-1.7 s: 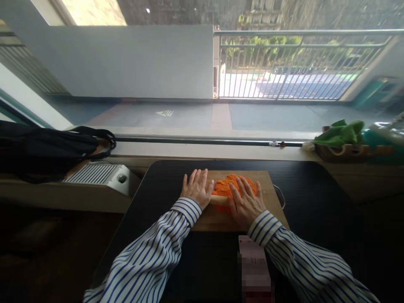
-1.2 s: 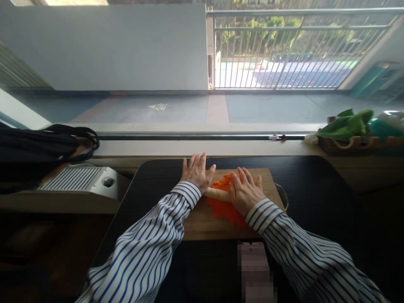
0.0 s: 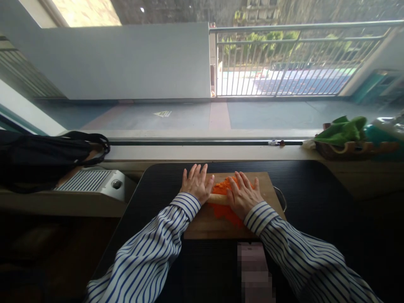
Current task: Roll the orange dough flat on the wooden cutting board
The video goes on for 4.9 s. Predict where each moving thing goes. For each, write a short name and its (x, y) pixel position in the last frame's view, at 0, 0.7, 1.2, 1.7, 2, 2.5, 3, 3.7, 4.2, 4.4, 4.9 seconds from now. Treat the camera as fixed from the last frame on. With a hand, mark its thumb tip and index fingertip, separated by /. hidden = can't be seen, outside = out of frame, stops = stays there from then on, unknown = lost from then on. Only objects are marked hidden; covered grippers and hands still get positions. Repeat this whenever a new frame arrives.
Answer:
wooden rolling pin: (218, 199) (218, 200) (217, 206) (219, 197) (220, 198) (221, 196) (221, 194) (245, 171) (247, 167) stops
left hand: (212, 178)/(206, 165) (214, 181)/(209, 170) (210, 192)/(206, 176) (215, 173)/(211, 160) (211, 173)/(204, 163) (213, 172)/(209, 161) (213, 171)/(208, 163) (199, 187)/(200, 189) (208, 192)/(207, 194) (209, 192)/(210, 194) (215, 188)/(213, 191)
right hand: (229, 190)/(229, 178) (227, 193)/(229, 180) (225, 208)/(229, 190) (229, 187)/(232, 178) (229, 192)/(232, 181) (231, 189)/(234, 179) (228, 203)/(226, 188) (253, 187)/(255, 179) (252, 184)/(252, 180) (249, 183)/(249, 180) (249, 182)/(249, 180)

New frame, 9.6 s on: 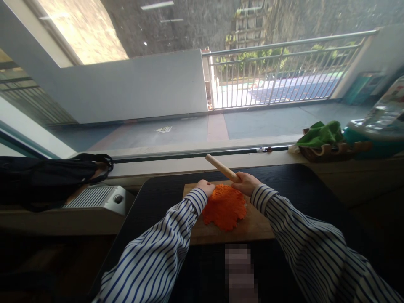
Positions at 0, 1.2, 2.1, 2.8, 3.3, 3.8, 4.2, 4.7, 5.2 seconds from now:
wooden rolling pin: (225, 171) (210, 175) (216, 171) (214, 173) (216, 174) (218, 174) stops
left hand: (215, 188)/(213, 191) (215, 191)/(217, 188) (224, 195)/(220, 193) (225, 191)/(225, 188) (227, 191)/(226, 189) stops
right hand: (233, 185)/(235, 183) (225, 187)/(221, 182) (226, 184)/(225, 180) (218, 186)/(223, 183) (223, 185)/(227, 182) (224, 185)/(227, 182) (225, 186)/(229, 183) (228, 186)/(229, 183) (234, 190)/(231, 186)

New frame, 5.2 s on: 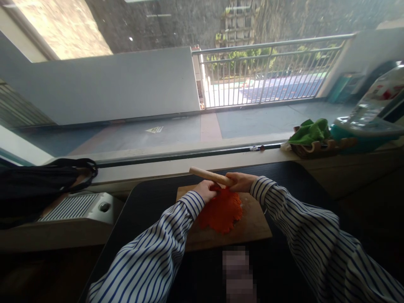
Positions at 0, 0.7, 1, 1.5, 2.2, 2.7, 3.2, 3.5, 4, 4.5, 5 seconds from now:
wooden rolling pin: (214, 177) (215, 175) (220, 172) (215, 188) (213, 193) (213, 194) (210, 198) (208, 194) (214, 199) stops
left hand: (220, 194)/(223, 191) (214, 197)/(211, 193) (214, 194)/(211, 189) (193, 187)/(192, 183) (201, 196)/(201, 195) (201, 191)/(198, 194) (196, 196)/(195, 187) (194, 188)/(193, 177) (203, 198)/(200, 186) (201, 193)/(198, 182) (204, 195)/(200, 183)
right hand: (230, 191)/(226, 187) (230, 188)/(229, 184) (234, 184)/(232, 180) (231, 197)/(223, 186) (228, 195)/(221, 188) (224, 196)/(217, 187) (218, 190)/(214, 181) (213, 181)/(211, 173) (220, 193)/(219, 180) (216, 185)/(216, 175) (217, 190)/(217, 178)

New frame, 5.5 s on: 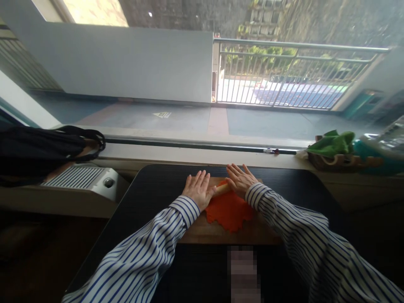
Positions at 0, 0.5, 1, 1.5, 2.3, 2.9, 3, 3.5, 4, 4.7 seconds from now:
wooden rolling pin: (221, 189) (214, 186) (222, 191) (217, 187) (225, 190) (227, 192) (230, 194) (225, 201) (211, 211) (206, 211)
left hand: (214, 186)/(209, 174) (205, 178)/(199, 169) (217, 191)/(212, 177) (211, 183)/(206, 172) (222, 195)/(221, 179) (226, 198)/(225, 183) (227, 203)/(227, 188) (209, 209)/(212, 195) (194, 227)/(194, 220) (195, 215)/(190, 201)
right hand: (226, 179)/(225, 168) (214, 166)/(211, 159) (226, 179)/(224, 169) (216, 171)/(213, 163) (230, 181)/(230, 170) (234, 184)/(232, 174) (237, 189)/(235, 177) (247, 202)/(240, 191) (236, 202)/(228, 195) (214, 191)/(212, 180)

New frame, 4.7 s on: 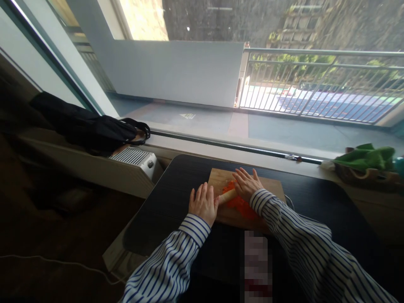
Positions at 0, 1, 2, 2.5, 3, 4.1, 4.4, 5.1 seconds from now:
wooden rolling pin: (226, 197) (227, 198) (234, 204) (228, 195) (232, 201) (243, 189) (242, 191) (240, 197)
left hand: (217, 197)/(213, 186) (221, 197)/(217, 184) (230, 214)/(224, 195) (222, 195)/(215, 184) (227, 206)/(220, 190) (234, 182)/(230, 174) (229, 179)/(227, 168) (229, 188)/(226, 179)
right hand: (235, 182)/(232, 173) (235, 182)/(233, 172) (244, 194)/(243, 182) (235, 182)/(235, 173) (244, 195)/(245, 184) (254, 184)/(251, 175) (255, 188)/(255, 177) (252, 203)/(253, 190)

